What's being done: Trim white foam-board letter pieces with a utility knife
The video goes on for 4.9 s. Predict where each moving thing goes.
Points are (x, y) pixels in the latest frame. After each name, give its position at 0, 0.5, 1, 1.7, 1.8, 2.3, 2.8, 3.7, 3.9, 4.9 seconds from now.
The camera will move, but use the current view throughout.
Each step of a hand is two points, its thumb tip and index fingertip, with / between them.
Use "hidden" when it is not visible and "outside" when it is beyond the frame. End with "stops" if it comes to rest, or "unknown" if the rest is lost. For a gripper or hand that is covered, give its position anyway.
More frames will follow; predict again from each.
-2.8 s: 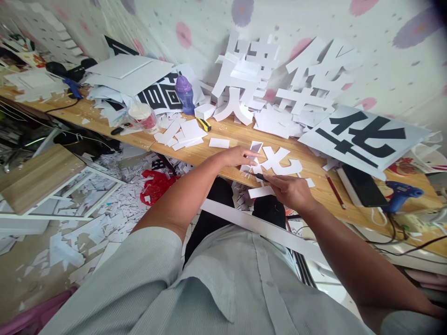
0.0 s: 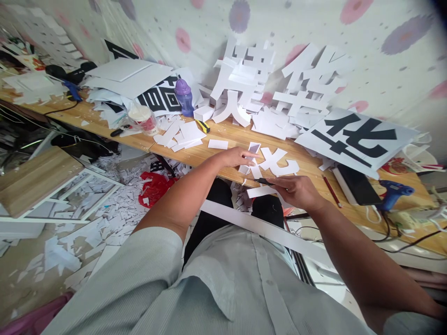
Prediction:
black utility knife: (267, 182) (266, 179) (266, 179) (266, 181) (266, 180) (264, 181) (264, 181) (260, 177) stops
left hand: (253, 166)/(260, 158) (253, 165)/(260, 157) (253, 166)/(260, 157) (253, 166)/(260, 158) (253, 165)/(260, 158) (250, 159)/(257, 154) (247, 165)/(254, 156) (247, 162)/(253, 157) (248, 162)/(252, 157) (247, 161)/(250, 147)
right hand: (275, 184)/(266, 180) (273, 183)/(265, 177) (272, 181)/(265, 176) (273, 184)/(265, 177) (272, 184)/(265, 177) (271, 185)/(265, 177) (269, 186)/(262, 176) (265, 181)/(259, 172) stops

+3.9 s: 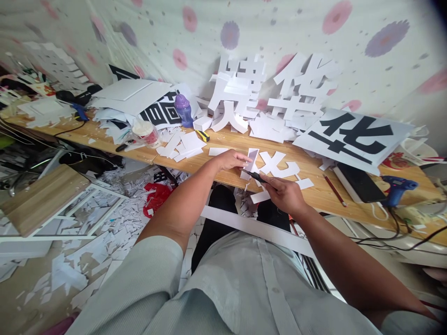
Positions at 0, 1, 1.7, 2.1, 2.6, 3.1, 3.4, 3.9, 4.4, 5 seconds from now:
black utility knife: (261, 180) (261, 178) (272, 189) (283, 193) (286, 188) (282, 188) (279, 194) (269, 184) (278, 180) (278, 178)
white foam-board character with side wall: (271, 171) (271, 170) (272, 172) (273, 173) (270, 171) (267, 168) (265, 167) (265, 166) (277, 168) (281, 169)
left hand: (248, 167)/(252, 162) (247, 167)/(250, 152) (251, 153)/(251, 142) (246, 153)/(248, 147) (239, 154)/(241, 150) (239, 166)/(239, 157) (245, 164)/(245, 151) (250, 166)/(250, 155) (260, 165)/(262, 152) (263, 164)/(264, 153)
right hand: (266, 183)/(259, 175) (267, 182)/(260, 174) (274, 196)/(273, 184) (288, 201)/(285, 201) (289, 195)/(286, 196) (285, 195)/(281, 195) (282, 195)/(279, 196) (272, 190)/(269, 182) (279, 184)/(274, 177) (282, 182)/(275, 172)

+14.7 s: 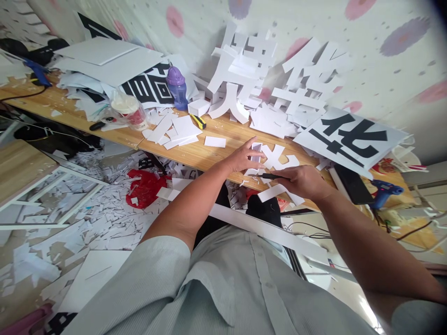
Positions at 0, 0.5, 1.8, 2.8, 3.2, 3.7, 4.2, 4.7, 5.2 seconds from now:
black utility knife: (273, 177) (276, 176) (274, 179) (278, 180) (280, 181) (274, 209) (286, 234) stops
white foam-board character with side wall: (275, 167) (275, 168) (275, 167) (275, 168) (275, 168) (281, 170) (285, 171) stops
left hand: (262, 168)/(264, 159) (262, 168)/(264, 159) (261, 168)/(264, 159) (261, 168)/(264, 159) (263, 168)/(263, 159) (262, 155)/(264, 148) (252, 193)/(262, 190) (253, 192)/(257, 189) (250, 190)/(248, 192)
right hand: (277, 178)/(269, 173) (282, 179)/(273, 172) (279, 180)/(272, 175) (282, 183)/(275, 176) (284, 184)/(277, 178) (277, 216)/(270, 203) (285, 241)/(281, 227) stops

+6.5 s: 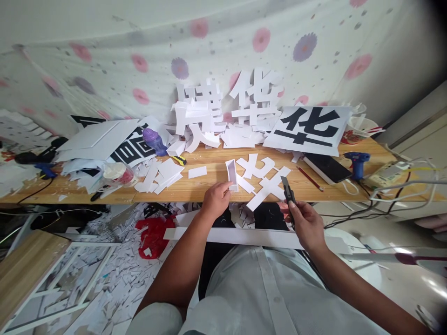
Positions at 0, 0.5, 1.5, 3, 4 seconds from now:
black utility knife: (289, 196) (293, 193) (289, 177) (293, 191) (292, 223)
white foam-board character with side wall: (260, 178) (259, 177) (251, 173) (254, 166) (263, 165)
left hand: (229, 191)/(234, 184) (233, 187)/(236, 186) (238, 188)/(241, 189) (258, 199)/(260, 185) (259, 189)/(267, 178)
right hand: (289, 201)/(288, 204) (292, 196)/(290, 199) (285, 173)/(288, 179) (297, 191)/(291, 200) (291, 211)/(286, 221)

